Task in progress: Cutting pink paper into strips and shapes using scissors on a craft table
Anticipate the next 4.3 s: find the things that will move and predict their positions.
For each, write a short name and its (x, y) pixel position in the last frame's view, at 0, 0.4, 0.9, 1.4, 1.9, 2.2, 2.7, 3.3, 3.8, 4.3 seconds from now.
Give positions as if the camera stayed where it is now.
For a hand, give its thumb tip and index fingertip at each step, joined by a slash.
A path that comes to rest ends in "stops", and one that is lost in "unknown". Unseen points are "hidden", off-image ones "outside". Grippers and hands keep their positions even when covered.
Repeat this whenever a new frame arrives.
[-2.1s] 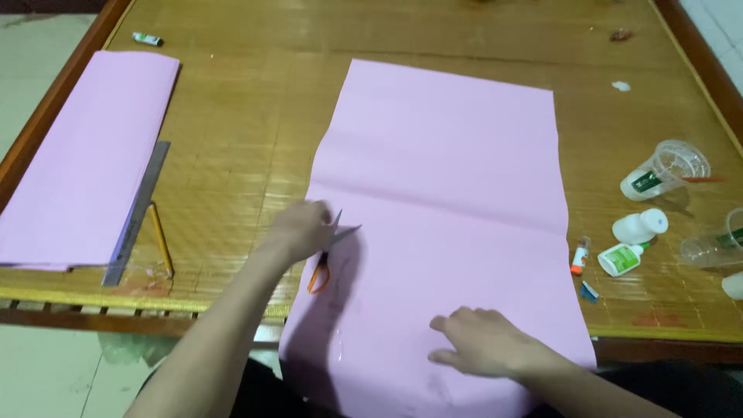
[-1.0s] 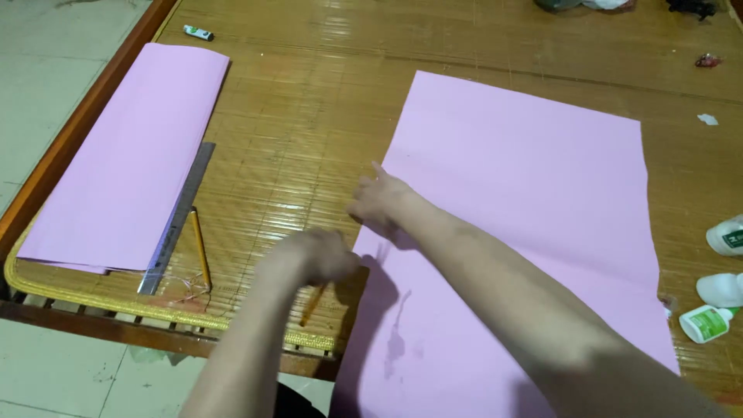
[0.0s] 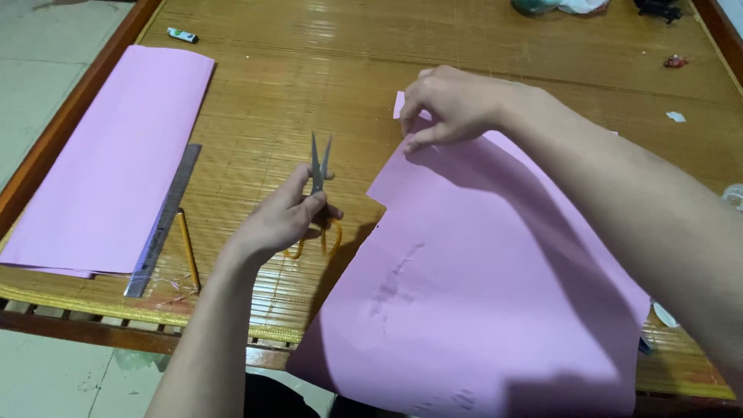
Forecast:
orange-handled scissors: (318, 197) (341, 186) (344, 232) (352, 242) (347, 219) (342, 214) (328, 231) (339, 280) (346, 233) (322, 158)
large notched pink paper sheet: (488, 261) (503, 268) (506, 263) (509, 260) (514, 250) (518, 251) (509, 252) (511, 258) (482, 259) (439, 267)
left hand: (322, 196)/(330, 184) (362, 189)/(365, 171) (359, 255)/(350, 254) (365, 268)/(351, 267) (363, 229)/(356, 235) (333, 218)/(347, 212) (344, 251)/(335, 229) (354, 303)/(344, 276) (363, 264)/(357, 229) (302, 197)/(327, 161)
right hand: (407, 156)/(415, 144) (418, 163)/(421, 158) (409, 219)/(398, 178) (417, 271)/(423, 236) (426, 256)/(434, 225) (416, 251)/(415, 217) (379, 249)/(360, 238) (389, 215)/(388, 214) (398, 194)/(388, 179) (483, 138)/(469, 105)

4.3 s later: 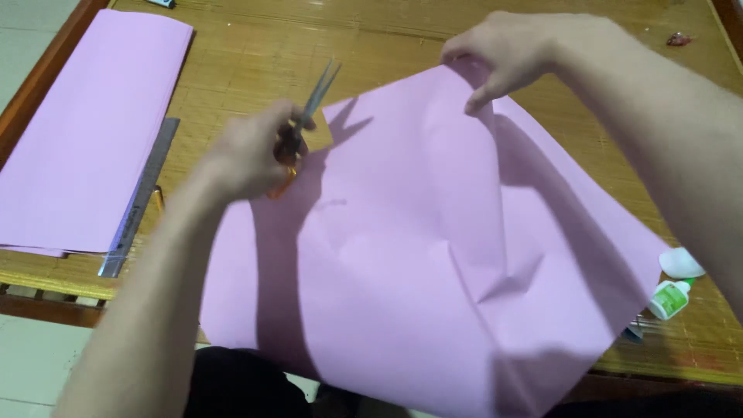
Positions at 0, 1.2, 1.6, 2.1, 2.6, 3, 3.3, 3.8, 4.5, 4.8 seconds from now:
orange-handled scissors: (301, 125) (285, 137) (281, 131) (311, 55) (324, 94) (292, 100) (294, 100) (319, 85) (306, 108) (261, 139)
large notched pink paper sheet: (424, 244) (406, 259) (406, 259) (398, 233) (430, 255) (417, 253) (422, 250) (436, 248) (446, 251) (449, 248)
left hand: (279, 168)/(306, 130) (271, 152)/(282, 143) (265, 149)/(279, 138) (276, 71)/(309, 68) (301, 125)/(328, 105) (305, 146)/(311, 115) (292, 137)/(305, 114) (324, 129)/(324, 99) (307, 142)/(332, 111) (225, 158)/(292, 111)
right hand: (473, 109)/(460, 72) (515, 253)/(524, 198) (519, 259)/(529, 204) (523, 257)/(535, 207) (485, 156)/(489, 98) (384, 129)/(372, 94) (412, 111)/(451, 95) (470, 84)/(491, 83) (430, 94)/(432, 92) (435, 81)/(435, 86)

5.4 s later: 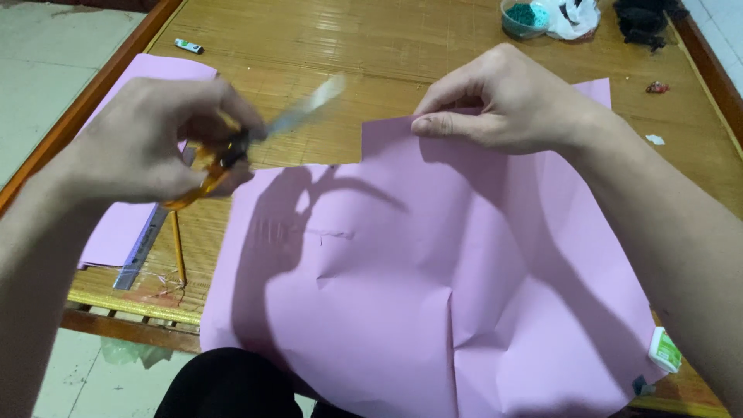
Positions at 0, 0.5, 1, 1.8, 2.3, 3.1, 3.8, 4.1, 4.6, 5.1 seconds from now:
orange-handled scissors: (250, 142) (349, 139) (392, 215) (440, 302) (476, 331) (456, 305) (441, 290) (441, 280) (427, 274) (435, 285)
large notched pink paper sheet: (430, 273) (435, 273) (430, 193) (425, 192) (413, 216) (411, 204) (392, 181) (395, 180) (401, 177) (405, 175)
left hand: (250, 181)/(265, 141) (341, 176)/(354, 131) unknown
right hand: (417, 130)/(418, 136) (491, 172)/(498, 155) (531, 71)/(535, 61) (528, 219)/(532, 214) (519, 240)/(521, 245) (520, 223)/(513, 228) (476, 279)/(490, 271) (464, 275)/(472, 270) (480, 276)/(506, 239) (478, 295)/(507, 268)

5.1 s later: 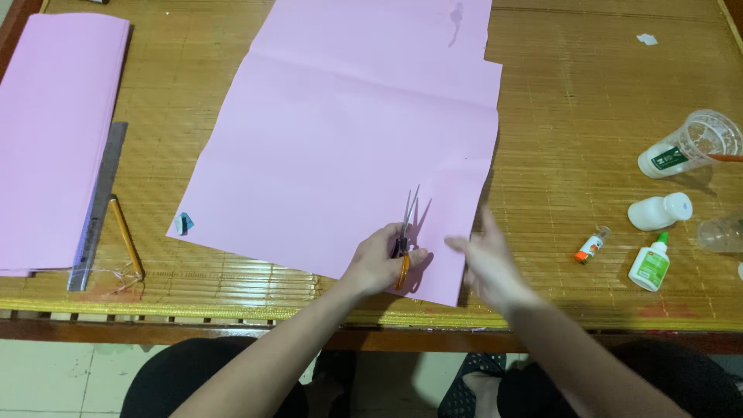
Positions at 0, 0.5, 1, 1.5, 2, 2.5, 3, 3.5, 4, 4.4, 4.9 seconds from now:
orange-handled scissors: (404, 239) (400, 234) (427, 315) (386, 255) (399, 269) (432, 339) (430, 329) (430, 318) stops
left hand: (439, 260)/(419, 236) (426, 243)/(416, 222) (455, 321)/(446, 300) (411, 249)/(395, 237) (424, 271)/(415, 258) (449, 357)/(449, 330) (444, 351)/(450, 325) (442, 340)/(449, 313) (445, 339)/(452, 313) (447, 335)/(453, 307) (446, 333)/(452, 307)
right hand: (450, 244)/(481, 209) (447, 266)/(445, 246) (464, 253)/(461, 233) (445, 288)/(448, 247) (459, 256)/(459, 208) (453, 252)/(454, 206) (450, 267)/(456, 225) (449, 271)/(456, 225) (446, 271)/(457, 222) (447, 271)/(463, 223) (452, 271)/(463, 223)

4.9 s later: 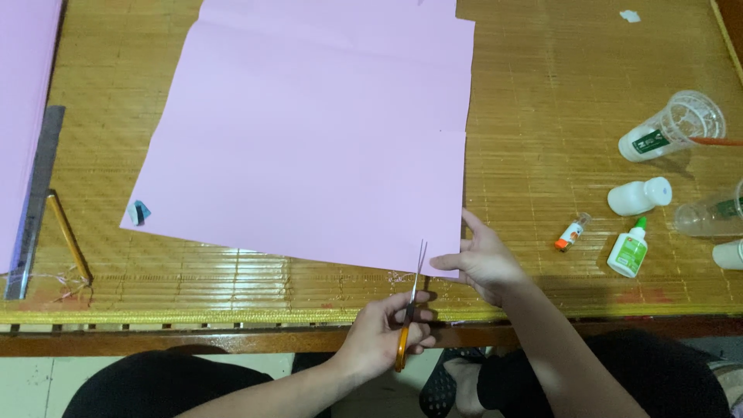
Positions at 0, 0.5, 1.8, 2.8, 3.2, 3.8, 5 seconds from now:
orange-handled scissors: (410, 309) (376, 300) (313, 226) stops
translucent purple ruler: (35, 202) (35, 202) (41, 195) (421, 213) (425, 212) (427, 211) (423, 207)
left hand: (426, 331)/(433, 302) (390, 324)/(409, 298) (55, 241)/(10, 253) (422, 260)/(404, 218) (416, 290)/(422, 217) (418, 288)/(427, 214) (412, 282)/(425, 209)
right hand: (432, 265)/(443, 213) (452, 209)/(475, 183) (437, 228)/(459, 187) (441, 223)/(448, 192) (443, 228)/(463, 194) (452, 227)/(464, 195) (448, 223)/(465, 191)

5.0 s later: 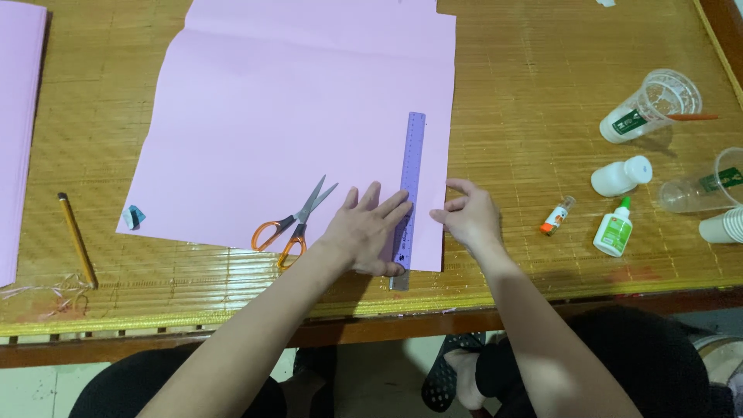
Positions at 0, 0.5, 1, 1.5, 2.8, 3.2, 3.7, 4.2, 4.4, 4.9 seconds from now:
yellow pencil: (78, 240) (78, 240) (78, 240) (78, 240) (91, 219) (395, 232) (431, 225) (446, 230) (433, 215) (444, 197)
left hand: (400, 274)/(410, 202) (399, 275)/(410, 203) (400, 276)/(408, 202) (401, 276)/(409, 203) (117, 238)/(86, 225) (393, 249)/(391, 246) (435, 241)/(426, 242) (444, 245)/(435, 243) (440, 239)/(434, 231) (445, 216)/(457, 192)
right hand: (434, 215)/(450, 182) (437, 215)/(450, 182) (412, 230)/(406, 193) (407, 242)/(408, 194) (405, 240)/(409, 190) (412, 242)/(410, 195) (425, 240)/(413, 198) (421, 236)/(410, 195) (430, 241)/(419, 214) (419, 227)/(406, 202)

